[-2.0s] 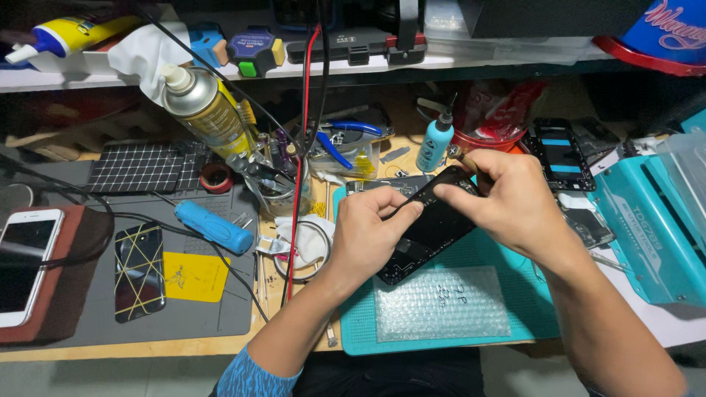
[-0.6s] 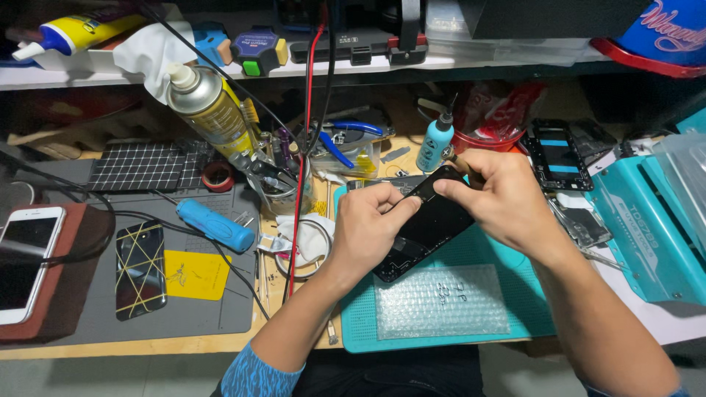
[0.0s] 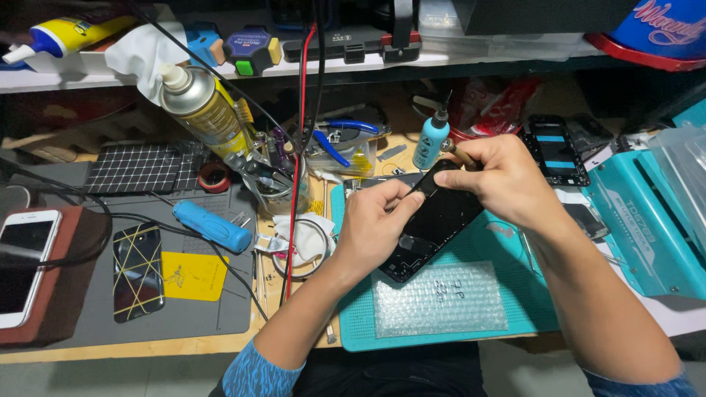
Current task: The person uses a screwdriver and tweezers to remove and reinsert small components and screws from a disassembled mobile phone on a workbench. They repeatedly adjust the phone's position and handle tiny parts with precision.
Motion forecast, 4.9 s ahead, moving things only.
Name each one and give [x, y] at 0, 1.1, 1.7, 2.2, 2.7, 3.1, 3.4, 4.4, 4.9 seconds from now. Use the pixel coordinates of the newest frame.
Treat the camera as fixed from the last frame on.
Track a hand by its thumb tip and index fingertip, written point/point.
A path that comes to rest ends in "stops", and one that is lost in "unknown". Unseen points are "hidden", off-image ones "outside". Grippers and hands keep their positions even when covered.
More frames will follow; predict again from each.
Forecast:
black phone rear housing: [430, 223] [423, 237] [434, 213] [443, 204] [438, 197] [444, 179] [447, 167] [433, 186] [433, 189]
brass precision screwdriver: [459, 154] [457, 142] [471, 125] [516, 120] [525, 113] [515, 111] [492, 111] [466, 131] [466, 133]
left hand: [420, 197]/[417, 208] [412, 200]/[405, 216] [414, 177]/[420, 191] [424, 171]/[434, 172] [419, 172]/[426, 166] [423, 161]/[424, 157] [427, 159]/[421, 160] [419, 184]/[422, 160] [417, 187]/[420, 162]
right hand: [438, 180]/[467, 186] [447, 170]/[433, 159] [458, 143]/[440, 140] [490, 131]/[479, 123] [511, 119]/[495, 124] [468, 131]/[495, 116] [438, 136]/[473, 114] [412, 161]/[449, 134] [411, 164]/[448, 135]

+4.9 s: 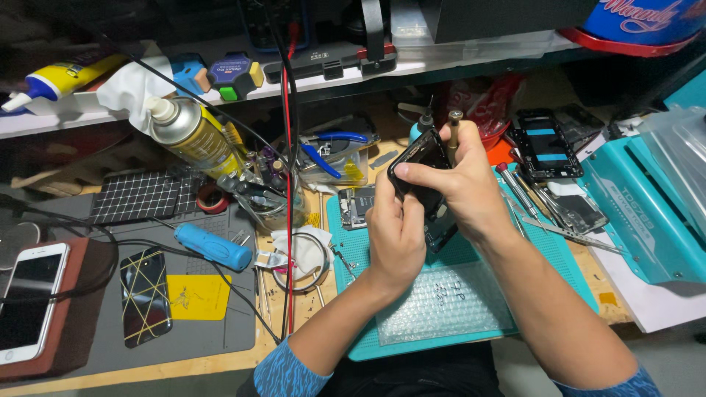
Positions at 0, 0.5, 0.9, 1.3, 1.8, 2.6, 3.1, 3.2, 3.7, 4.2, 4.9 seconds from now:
black phone rear housing: [426, 192] [424, 195] [440, 218] [443, 254] [439, 251] [418, 215] [423, 245] [423, 239] [424, 242] [417, 253] [407, 264]
brass precision screwdriver: [453, 135] [451, 140] [446, 130] [455, 148] [461, 147] [435, 200] [439, 202] [441, 200] [461, 172] [458, 172] [454, 172]
left hand: [410, 191]/[411, 167] [407, 193]/[408, 163] [410, 192]/[421, 165] [413, 213]/[439, 176] [405, 209]/[428, 184] [393, 222]/[392, 151] [415, 216]/[416, 160] [423, 201]/[429, 173] [408, 199]/[411, 171] [404, 201]/[408, 184] [400, 214]/[401, 187]
right hand: [402, 169]/[437, 137] [407, 168]/[434, 140] [430, 154]/[434, 132] [452, 167]/[451, 163] [456, 165]/[454, 161] [415, 217]/[405, 179] [429, 178]/[427, 168] [433, 173]/[430, 164] [446, 176]/[439, 169] [443, 184]/[432, 182] [433, 187]/[424, 185]

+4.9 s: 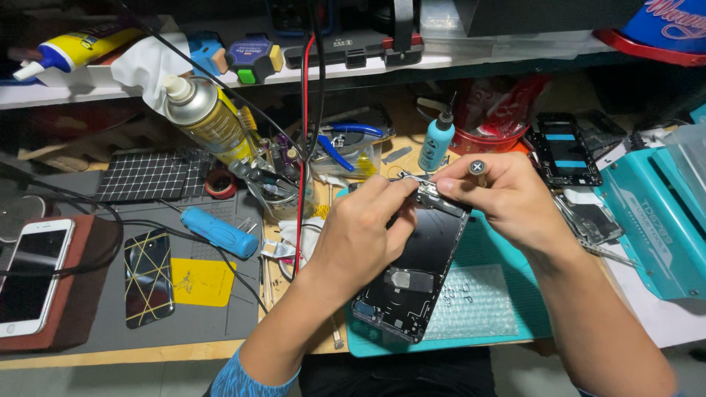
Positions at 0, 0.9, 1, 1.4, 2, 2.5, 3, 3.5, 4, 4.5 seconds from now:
black phone rear housing: [415, 262] [426, 259] [424, 257] [420, 259] [414, 256] [416, 261] [405, 266] [413, 273] [418, 278] [430, 275]
brass precision screwdriver: [479, 173] [509, 198] [502, 215] [499, 230] [510, 258] [510, 258] [510, 258] [510, 258] hidden hidden
metal tweezers: [539, 255] [539, 255] [539, 248] [540, 216] [540, 169] [526, 152] [490, 165] [465, 158] [480, 174] [490, 185]
left hand: [412, 212]/[414, 185] [428, 207]/[438, 194] [427, 206]/[436, 193] [426, 205]/[434, 204] [413, 203]/[418, 180] [399, 205]/[402, 171] [396, 200]/[415, 188] [403, 203]/[425, 196] [404, 222]/[429, 196] [412, 222]/[426, 188]
right hand: [446, 187]/[436, 183] [499, 208]/[501, 197] [494, 223]/[500, 215] [482, 236]/[495, 232] [527, 196]/[540, 198] [482, 175]/[492, 161] [449, 172]/[450, 172] [429, 171]/[435, 169] [438, 179]/[441, 182] [443, 187]/[444, 188]

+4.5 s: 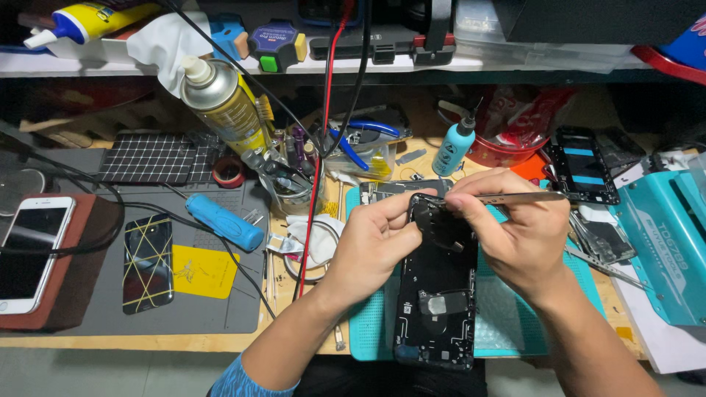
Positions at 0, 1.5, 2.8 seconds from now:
black phone rear housing: [437, 282] [426, 299] [433, 304]
metal tweezers: [513, 197] [505, 196] [528, 207]
left hand: [423, 227]/[439, 193] [415, 233]/[440, 210] [423, 244]/[448, 210]

